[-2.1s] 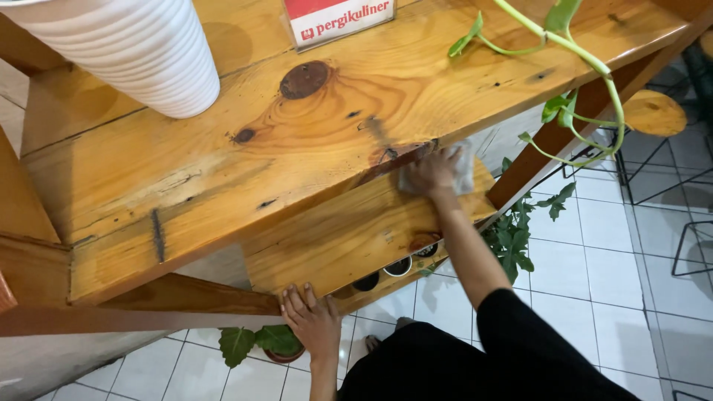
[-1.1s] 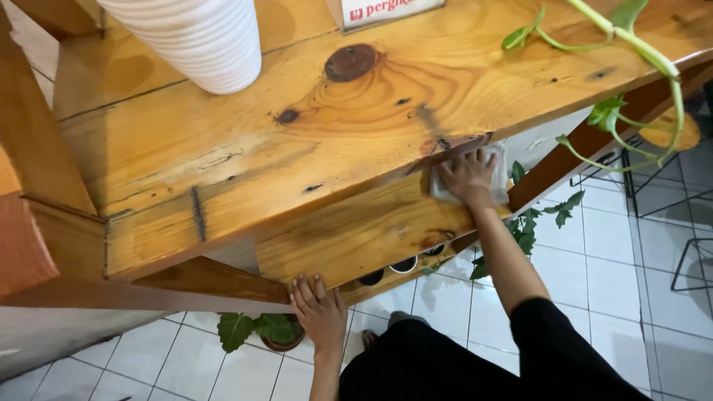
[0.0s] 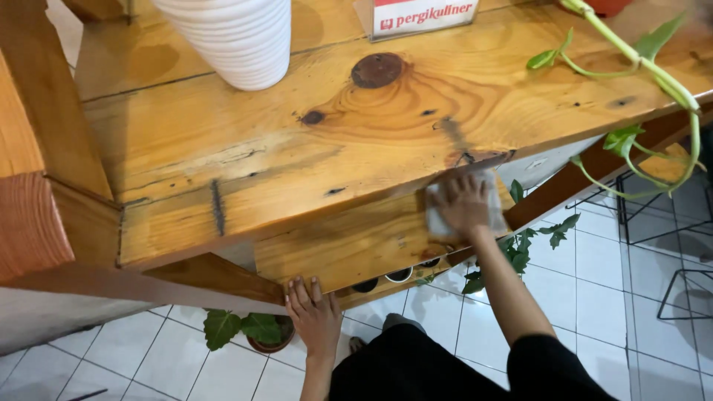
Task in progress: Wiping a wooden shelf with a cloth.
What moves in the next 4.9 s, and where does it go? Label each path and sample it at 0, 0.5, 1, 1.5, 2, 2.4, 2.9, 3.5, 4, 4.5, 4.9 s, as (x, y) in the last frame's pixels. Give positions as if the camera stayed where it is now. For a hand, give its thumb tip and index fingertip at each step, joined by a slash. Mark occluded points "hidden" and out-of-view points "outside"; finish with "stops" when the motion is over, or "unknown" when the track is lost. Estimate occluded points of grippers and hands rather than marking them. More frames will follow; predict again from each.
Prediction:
light gray cloth: (465, 203) (442, 217) (408, 217) (401, 213) (411, 203) (451, 207) (446, 225) (464, 219) (454, 217) (449, 205) (469, 189)
right hand: (428, 196)/(441, 182) (408, 215)/(418, 186) (378, 221)/(386, 191) (366, 217)/(379, 186) (382, 204)/(395, 177) (414, 206)/(427, 180) (411, 227)/(418, 199) (429, 223)/(434, 193) (422, 222)/(427, 192) (418, 207)/(424, 180) (436, 181)/(450, 157)

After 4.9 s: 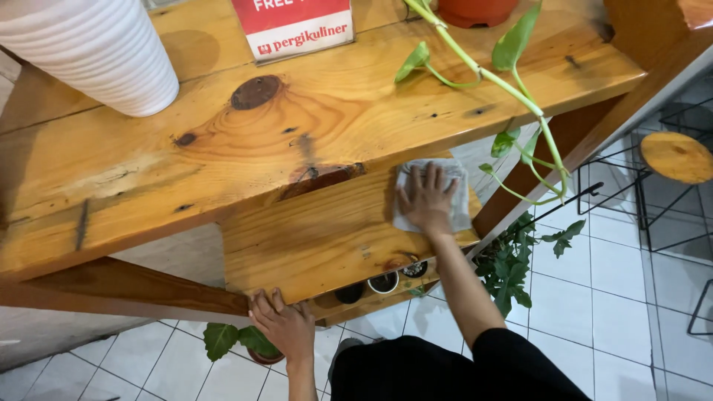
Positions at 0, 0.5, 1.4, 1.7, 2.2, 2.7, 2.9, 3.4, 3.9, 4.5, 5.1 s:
light gray cloth: (432, 196) (440, 204) (387, 234) (416, 212) (408, 223) (396, 239) (379, 218) (375, 217) (381, 226) (377, 222) (355, 228)
left hand: (297, 302)/(275, 289) (297, 301)/(275, 289) (295, 301)/(271, 289) (295, 301)/(271, 290) (295, 302)/(271, 289) (292, 302)/(270, 290) (292, 304)/(268, 292) (291, 303)/(266, 292) (289, 303)/(267, 292) (285, 304)/(264, 292) (288, 307)/(260, 290)
right hand: (396, 189)/(414, 165) (405, 198)/(422, 175) (356, 241)/(362, 209) (381, 205)/(397, 181) (371, 225)/(384, 197) (362, 247)/(368, 215) (340, 218)/(360, 193) (335, 218)/(355, 192) (346, 232)/(356, 201) (341, 226)/(353, 198) (322, 236)/(330, 204)

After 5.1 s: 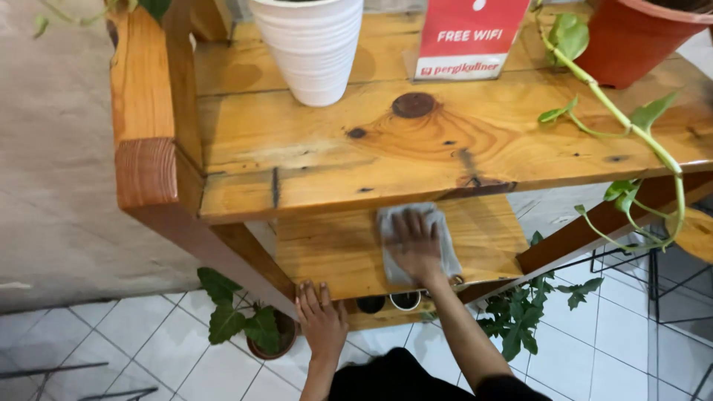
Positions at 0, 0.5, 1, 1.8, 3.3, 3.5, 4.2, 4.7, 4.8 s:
light gray cloth: (418, 243) (402, 255) (374, 262) (331, 241) (353, 221) (331, 240) (403, 265) (431, 265) (459, 256)
left hand: (341, 305)/(322, 284) (344, 313)/(321, 291) (340, 316)/(321, 292) (335, 317)/(310, 294) (341, 326)/(313, 305) (338, 327)/(312, 305) (340, 298)/(327, 301) (360, 269)/(341, 250) (362, 270)/(341, 251)
right hand: (385, 244)/(396, 216) (367, 258)/(379, 233) (340, 266)/(343, 240) (312, 244)/(310, 220) (320, 219)/(321, 194) (307, 245)/(295, 225) (371, 272)/(373, 241) (397, 266)/(405, 238) (424, 252)/(437, 226)

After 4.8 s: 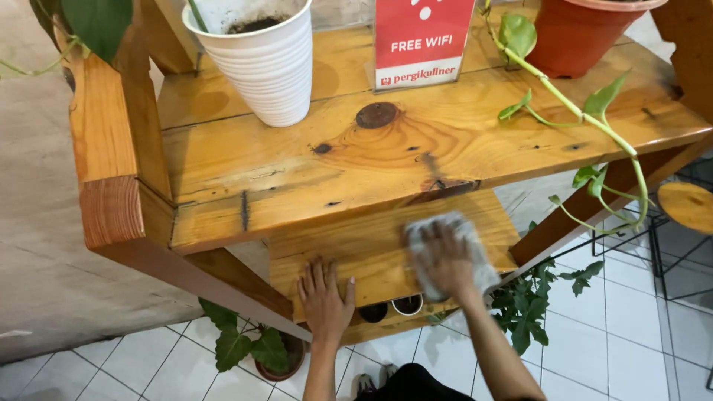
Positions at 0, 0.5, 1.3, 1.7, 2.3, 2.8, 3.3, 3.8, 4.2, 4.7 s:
light gray cloth: (449, 255) (452, 254) (476, 218) (481, 239) (474, 234) (455, 244) (421, 257) (392, 255) (389, 229) (377, 228)
left hand: (352, 281)/(330, 263) (354, 279)/(332, 263) (355, 277)/(333, 261) (355, 278)/(334, 261) (353, 274)/(332, 259) (351, 274)/(331, 260) (350, 276)/(329, 263) (345, 282)/(326, 269) (339, 307)/(316, 287) (340, 327)/(310, 307)
right hand: (413, 255)/(424, 227) (418, 251)/(428, 224) (441, 204)/(463, 181) (440, 226)/(461, 199) (434, 228)/(454, 201) (417, 241)/(433, 217) (388, 257)/(397, 224) (363, 259)/(370, 224) (350, 221)/(368, 200) (333, 224)/(350, 205)

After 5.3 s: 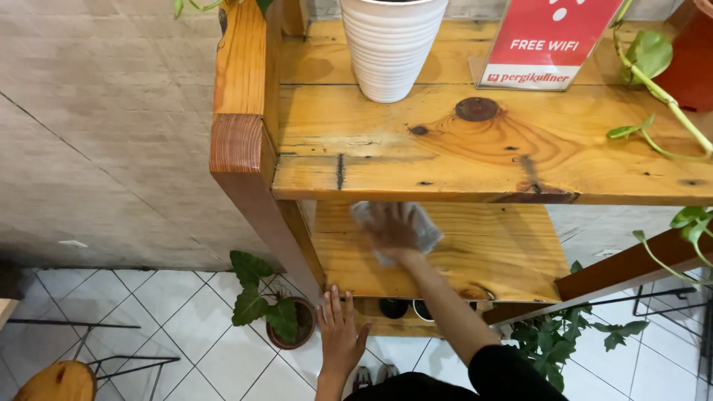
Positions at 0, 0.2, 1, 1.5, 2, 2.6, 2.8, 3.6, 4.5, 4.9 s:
light gray cloth: (396, 231) (395, 265) (385, 220) (376, 228) (393, 227) (423, 229) (398, 251) (482, 260) (470, 258) (513, 245)
left hand: (372, 322)/(348, 292) (371, 325)/(348, 294) (372, 325)/(348, 291) (371, 326)/(350, 292) (372, 325)/(350, 292) (371, 324)/(347, 292) (369, 324)/(347, 295) (384, 268)/(370, 248) stops
right hand: (362, 229)/(380, 196) (368, 271)/(372, 239) (351, 217)/(364, 187) (347, 232)/(356, 204) (356, 225)/(374, 198) (388, 221)/(407, 195) (371, 251)/(379, 224) (445, 253)/(463, 226) (439, 254)/(452, 227) (474, 225)/(488, 216)

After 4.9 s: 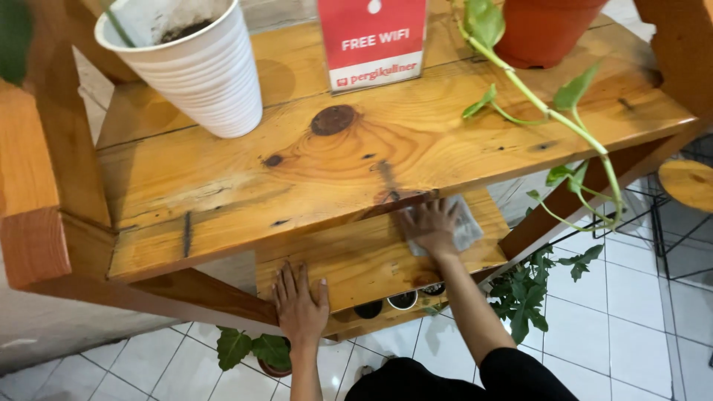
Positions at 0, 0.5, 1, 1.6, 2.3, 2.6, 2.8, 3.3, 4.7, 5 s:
light gray cloth: (440, 224) (461, 226) (466, 231) (472, 225) (464, 211) (455, 241) (468, 214) (462, 226) (416, 232) (437, 231)
right hand: (398, 216)/(413, 200) (421, 215)/(441, 193) (430, 223)/(449, 199) (439, 211)/(459, 192) (426, 198)/(442, 184) (417, 239)/(433, 207) (430, 200)/(452, 180) (421, 214)/(445, 190) (367, 226)/(388, 203) (396, 227)/(411, 201)

